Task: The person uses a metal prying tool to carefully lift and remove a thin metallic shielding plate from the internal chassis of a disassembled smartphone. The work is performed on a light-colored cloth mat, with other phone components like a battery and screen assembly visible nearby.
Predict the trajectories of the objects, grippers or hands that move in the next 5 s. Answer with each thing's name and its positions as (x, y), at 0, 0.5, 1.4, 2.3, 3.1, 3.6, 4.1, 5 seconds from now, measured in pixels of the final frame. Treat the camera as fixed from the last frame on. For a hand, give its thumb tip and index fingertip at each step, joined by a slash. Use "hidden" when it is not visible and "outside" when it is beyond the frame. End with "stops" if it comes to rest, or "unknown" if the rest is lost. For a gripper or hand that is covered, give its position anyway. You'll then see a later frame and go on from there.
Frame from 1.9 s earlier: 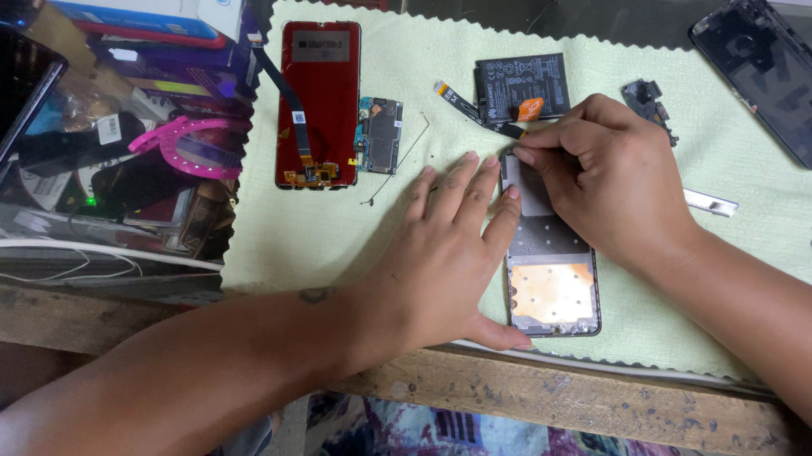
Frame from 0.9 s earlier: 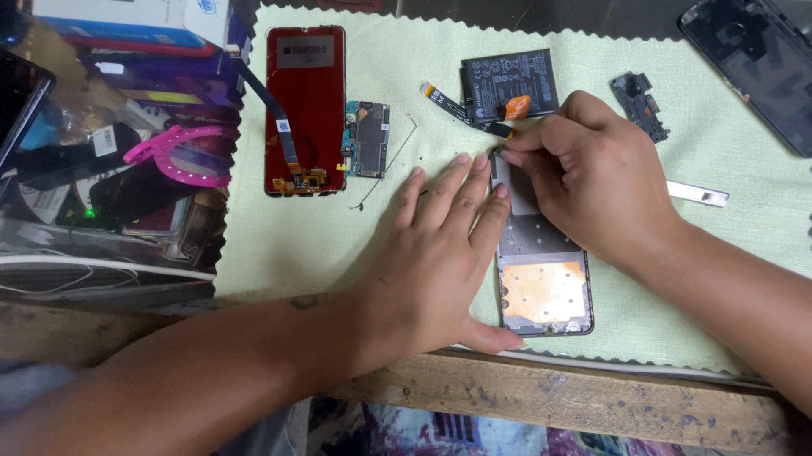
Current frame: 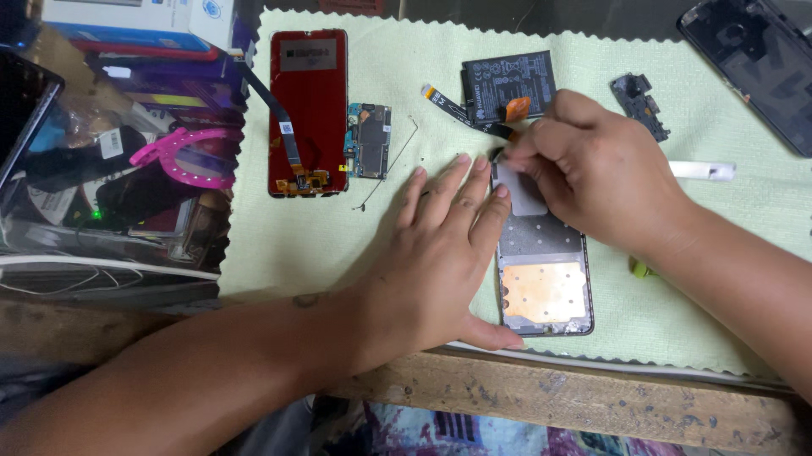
right hand: (528, 166)/(520, 157) (523, 167)/(515, 158) (521, 167)/(514, 155) (521, 163)/(514, 153) (519, 168)/(518, 160) (528, 146)/(521, 138) (518, 158)/(505, 148) (522, 155)/(517, 149)

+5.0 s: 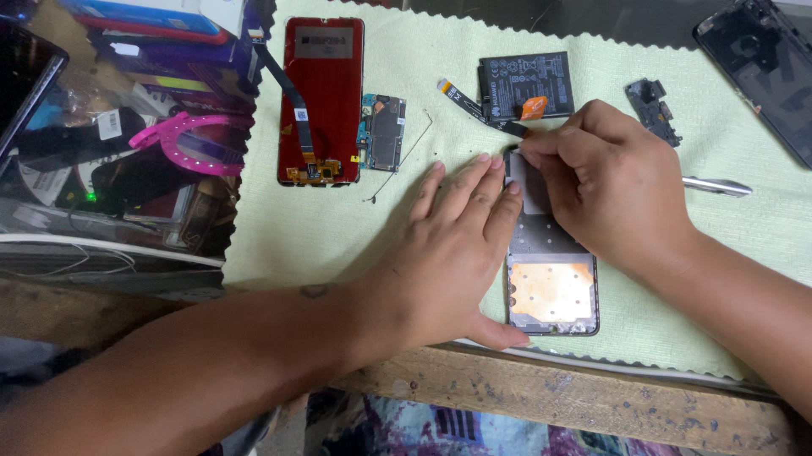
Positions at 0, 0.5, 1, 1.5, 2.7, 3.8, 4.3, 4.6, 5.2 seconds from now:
silver metal utility knife: (708, 185) (711, 136) (800, 229) outside (767, 262) (796, 232) (736, 193) (712, 188) (712, 170)
left hand: (522, 350)/(503, 184) (519, 345)/(495, 184) (526, 340)/(505, 172) (480, 156)/(488, 155) (514, 164)/(498, 148) (494, 235)/(479, 214) (533, 348)/(515, 200) (526, 354)/(507, 211) (514, 353)/(504, 212)
right hand: (538, 154)/(533, 147) (529, 177)/(529, 165) (603, 194)/(594, 173) (614, 255)/(605, 223) (594, 289)/(567, 248) (627, 253)/(587, 222) (554, 172)/(545, 159) (540, 160)/(528, 149) (552, 183)/(524, 172)

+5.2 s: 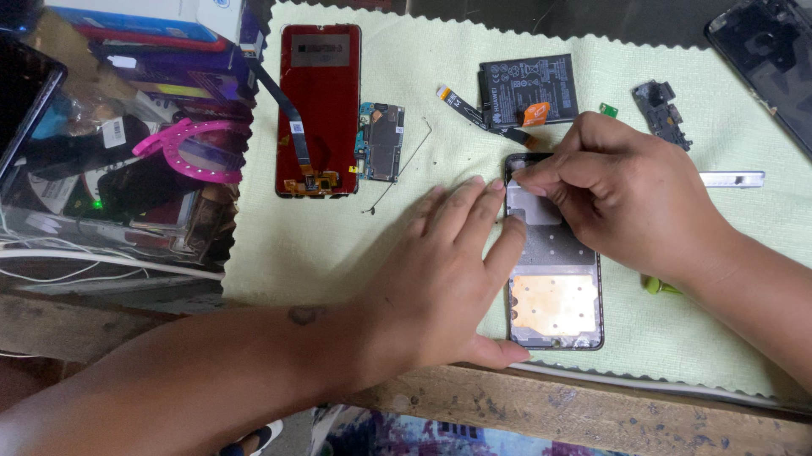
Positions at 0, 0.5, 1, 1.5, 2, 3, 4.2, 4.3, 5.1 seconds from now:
silver metal utility knife: (726, 180) (729, 209) (745, 243) (726, 251) (726, 255) (732, 250) (723, 292) stops
left hand: (517, 367)/(507, 222) (520, 369)/(507, 151) (522, 365)/(503, 178) (517, 369)/(511, 185) stops
right hand: (558, 191)/(527, 180) (549, 223)/(524, 207) (555, 238)/(538, 225) (551, 259)/(531, 243) (552, 255)/(530, 236) (553, 281)/(531, 263) (545, 306)/(521, 279) (545, 308)/(523, 283) (557, 308)/(529, 285)

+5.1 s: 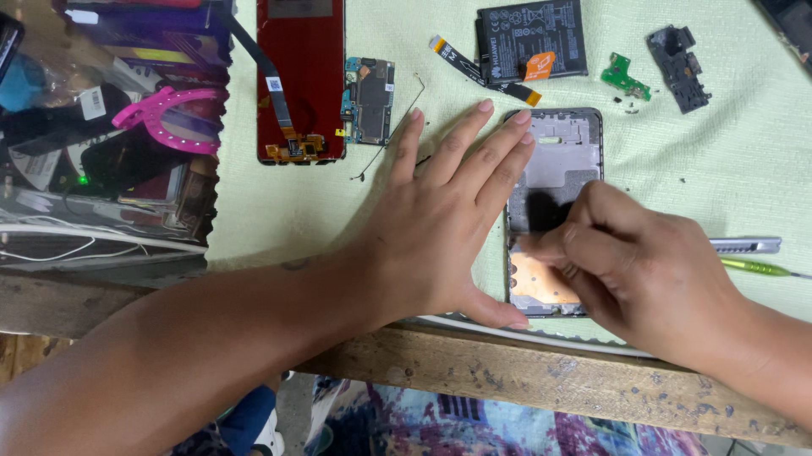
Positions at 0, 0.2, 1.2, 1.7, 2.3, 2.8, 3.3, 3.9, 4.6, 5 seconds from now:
silver metal utility knife: (738, 244) (739, 248) (742, 232) (735, 226) (754, 267) (750, 262) (755, 266) (750, 272) (760, 257) (750, 264)
left hand: (519, 328)/(516, 140) (518, 326)/(516, 138) (520, 322)/(511, 142) (519, 329)/(518, 148) (498, 258)/(532, 203) (489, 191)/(511, 162) (515, 324)/(520, 147) stops
right hand: (560, 271)/(530, 247) (558, 267)/(528, 241) (552, 272)/(525, 237) (570, 290)/(529, 260) (546, 257)/(569, 248) (557, 239)/(541, 199) (545, 264)/(536, 241) (546, 273)/(529, 246) (559, 266)/(545, 247) (536, 264)/(533, 239)

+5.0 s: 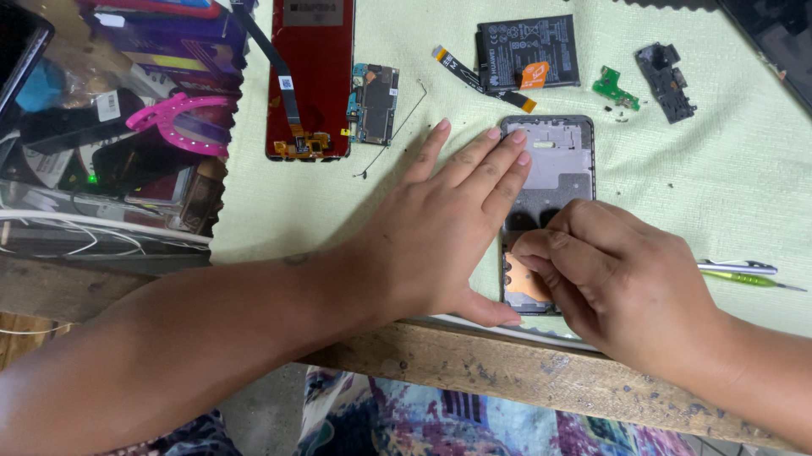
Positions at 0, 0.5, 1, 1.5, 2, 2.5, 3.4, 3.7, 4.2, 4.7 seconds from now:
right hand: (530, 266)/(526, 242) (548, 284)/(522, 249) (560, 270)/(526, 250) (548, 270)/(522, 252) (542, 275)/(526, 254) (548, 276)/(530, 256) (550, 277)/(526, 263) (546, 266)/(529, 247) (548, 269)/(534, 251) (543, 259)/(536, 239)

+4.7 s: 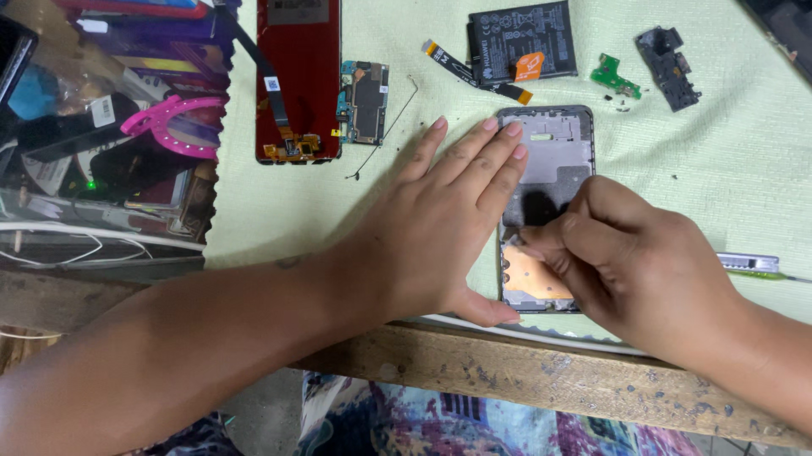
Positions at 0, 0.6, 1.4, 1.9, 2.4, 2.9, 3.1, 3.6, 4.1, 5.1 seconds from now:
silver metal utility knife: (743, 262) (735, 257) (735, 270) (730, 251) (738, 260) (740, 270) (736, 245) (739, 266) (736, 257) (747, 271)
left hand: (511, 324)/(507, 147) (511, 326)/(509, 147) (508, 325)/(506, 147) (509, 328)/(503, 150) (514, 326)/(506, 146) (514, 324)/(508, 146) (512, 322)/(509, 146) (512, 324)/(509, 144) (514, 319)/(509, 146) (520, 337)/(536, 132)
right hand: (539, 258)/(532, 237) (547, 282)/(533, 261) (546, 276)/(530, 256) (546, 282)/(522, 266) (551, 281)/(531, 260) (542, 275)/(531, 247) (552, 290)/(530, 268) (543, 276)/(534, 250) (550, 284)/(533, 269) (545, 285)/(533, 260)

